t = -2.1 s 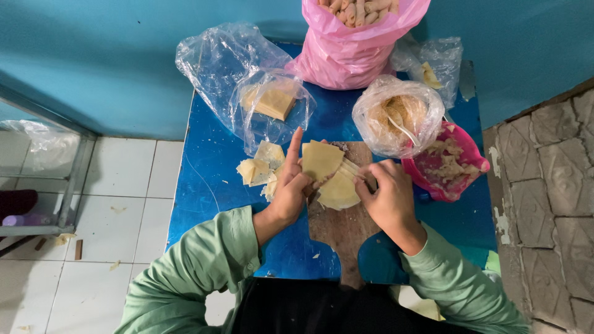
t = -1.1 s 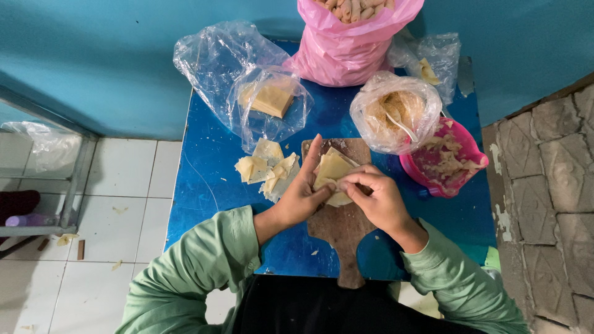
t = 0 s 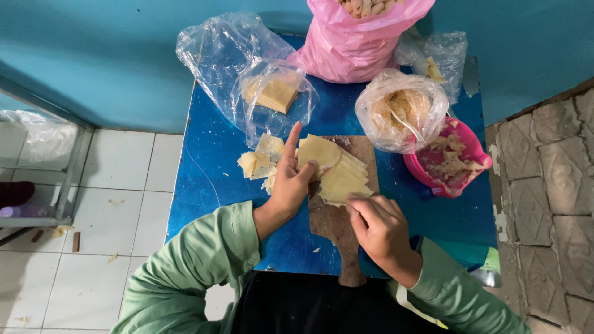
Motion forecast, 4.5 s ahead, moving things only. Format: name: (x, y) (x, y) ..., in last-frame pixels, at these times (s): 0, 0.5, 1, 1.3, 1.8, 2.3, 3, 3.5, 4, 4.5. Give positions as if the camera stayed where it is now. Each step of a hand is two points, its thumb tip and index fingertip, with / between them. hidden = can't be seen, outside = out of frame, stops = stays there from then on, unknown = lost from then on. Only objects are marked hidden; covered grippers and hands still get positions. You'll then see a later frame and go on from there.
small stack of pastry wrappers: (317, 155) (342, 175) (329, 164) (328, 162) (329, 160) (328, 162) (344, 177) (325, 157) (335, 164) (345, 187)
thin square pastry wrapper: (344, 187) (340, 206) hidden hidden hidden hidden hidden hidden hidden hidden
thin square pastry wrapper: hidden (346, 178) (342, 197) (343, 201) (343, 203) (341, 200) (346, 203) (346, 203) hidden hidden
thin square pastry wrapper: hidden hidden hidden hidden hidden hidden (347, 178) (373, 175) (345, 209) (346, 218)
left hand: (316, 165)/(299, 122) (330, 192)/(330, 141) (318, 175)/(310, 130) (320, 174)/(310, 128) (319, 176)/(309, 128) (318, 175)/(309, 128) (336, 203)/(328, 138) (319, 171)/(299, 125) (318, 184)/(312, 127) (336, 207)/(334, 145)
right hand: (351, 208)/(351, 201) (352, 198)/(354, 182) (355, 215)/(351, 211) (353, 219)/(351, 214) (357, 191)/(361, 186) (356, 185)/(361, 180) (354, 194)/(352, 187) (378, 194)/(381, 192) (342, 230)/(350, 219) (367, 195)/(370, 190)

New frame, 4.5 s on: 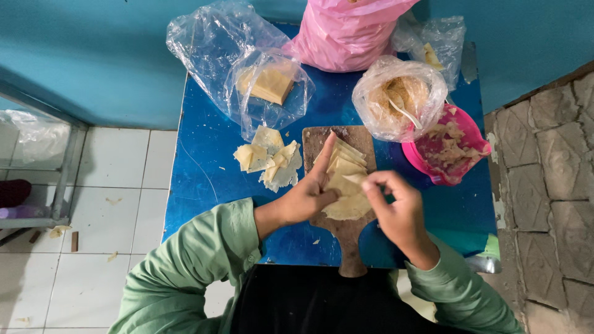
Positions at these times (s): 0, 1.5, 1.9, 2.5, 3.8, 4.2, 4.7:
pink plastic bowl of paste: (444, 146) (444, 146) (444, 146) (444, 146) (456, 146) (455, 143) (451, 155)
small stack of pastry wrappers: (343, 176) (344, 174) (318, 148) (358, 220) hidden hidden hidden
thin square pastry wrapper: hidden (371, 176) (353, 208) hidden hidden hidden hidden
left hand: (336, 197)/(331, 134) (334, 190)/(331, 140) (310, 160)/(295, 122) (350, 231)/(342, 181) (388, 279)/(400, 232) (437, 204)/(452, 163) (436, 221)/(454, 186)
right hand: (367, 184)/(369, 179) (383, 186)/(382, 180) (357, 223)/(360, 218) (368, 219)/(374, 198) (478, 150)/(485, 130) (475, 142)/(462, 128) (480, 150)/(464, 143)

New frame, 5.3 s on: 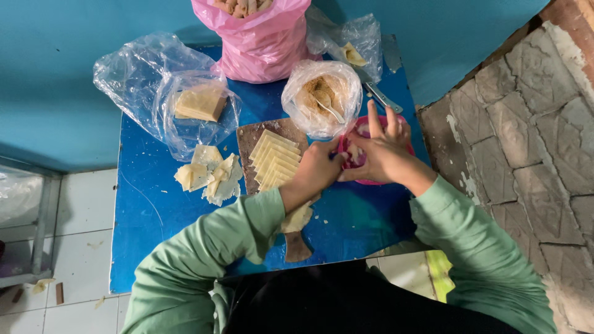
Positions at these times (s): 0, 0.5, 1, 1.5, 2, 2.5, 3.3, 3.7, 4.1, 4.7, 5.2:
pink plastic bowl of paste: (374, 150) (377, 145) (369, 155) (364, 160) (364, 159) (368, 150) (363, 149) stops
left hand: (342, 156)/(344, 145) (346, 157)/(345, 140) (344, 162)/(330, 150) (345, 170)/(329, 160) (344, 164)/(331, 157) (337, 155)/(330, 142) (259, 213)/(246, 181) (254, 219)/(243, 186) (255, 214)/(244, 180) stops
right hand: (344, 181)/(346, 136) (342, 178)/(350, 165) (382, 180)/(389, 153) (377, 174)/(365, 166) (385, 166)/(377, 165) (396, 156)/(381, 154) (288, 205)/(269, 187) (303, 204)/(280, 196) (301, 200)/(263, 201) (296, 187)/(257, 181) (295, 196)/(258, 191)

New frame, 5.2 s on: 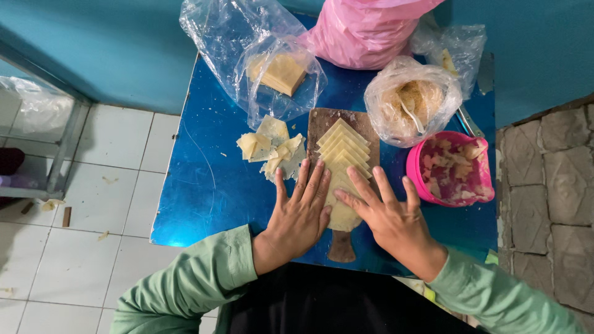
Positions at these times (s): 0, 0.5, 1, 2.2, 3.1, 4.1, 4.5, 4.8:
left hand: (329, 209)/(326, 171) (329, 212)/(326, 173) (327, 213)/(324, 174) (326, 213)/(326, 173) (325, 214)/(323, 173) (321, 211)/(324, 201) (334, 178)/(328, 139) (328, 172)/(324, 138)
right hand: (376, 203)/(338, 187) (384, 180)/(349, 158) (376, 203)/(349, 192) (363, 215)/(344, 199) (359, 201)/(343, 185) (372, 172)/(365, 155) (370, 173)/(337, 163) (369, 158)/(339, 140)

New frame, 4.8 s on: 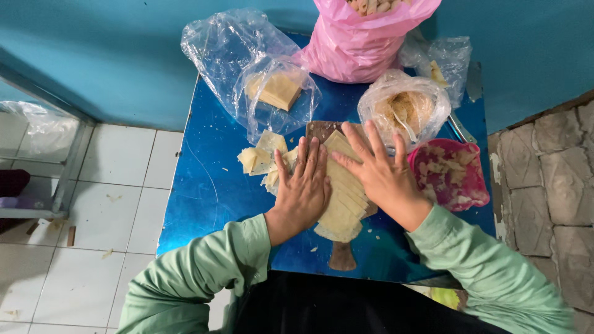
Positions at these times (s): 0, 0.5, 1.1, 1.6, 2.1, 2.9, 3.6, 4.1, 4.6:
right hand: (364, 165)/(334, 149) (369, 148)/(338, 129) (398, 166)/(379, 159) (415, 168)/(442, 158) (407, 169)/(419, 153) (372, 173)/(343, 161) (365, 156)/(336, 142) (371, 145)/(338, 131) (361, 157)/(329, 147)

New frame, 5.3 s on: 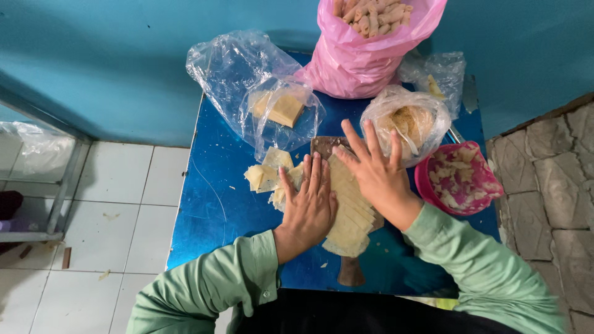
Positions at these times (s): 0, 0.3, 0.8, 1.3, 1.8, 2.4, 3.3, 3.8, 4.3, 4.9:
left hand: (332, 194)/(323, 161) (332, 196)/(323, 163) (334, 196)/(323, 163) (335, 210)/(331, 173) (332, 209)/(327, 173) (332, 212)/(328, 177) (337, 222)/(332, 189) (336, 226)/(333, 192) stops
right hand: (359, 165)/(336, 145) (380, 188)/(347, 167) (377, 206)/(361, 183) (358, 226)/(347, 199) (375, 223)/(346, 212) (381, 185)/(349, 167) (381, 247)/(359, 234) (392, 214)/(377, 194) (368, 192)/(344, 174) (369, 181)/(345, 166)

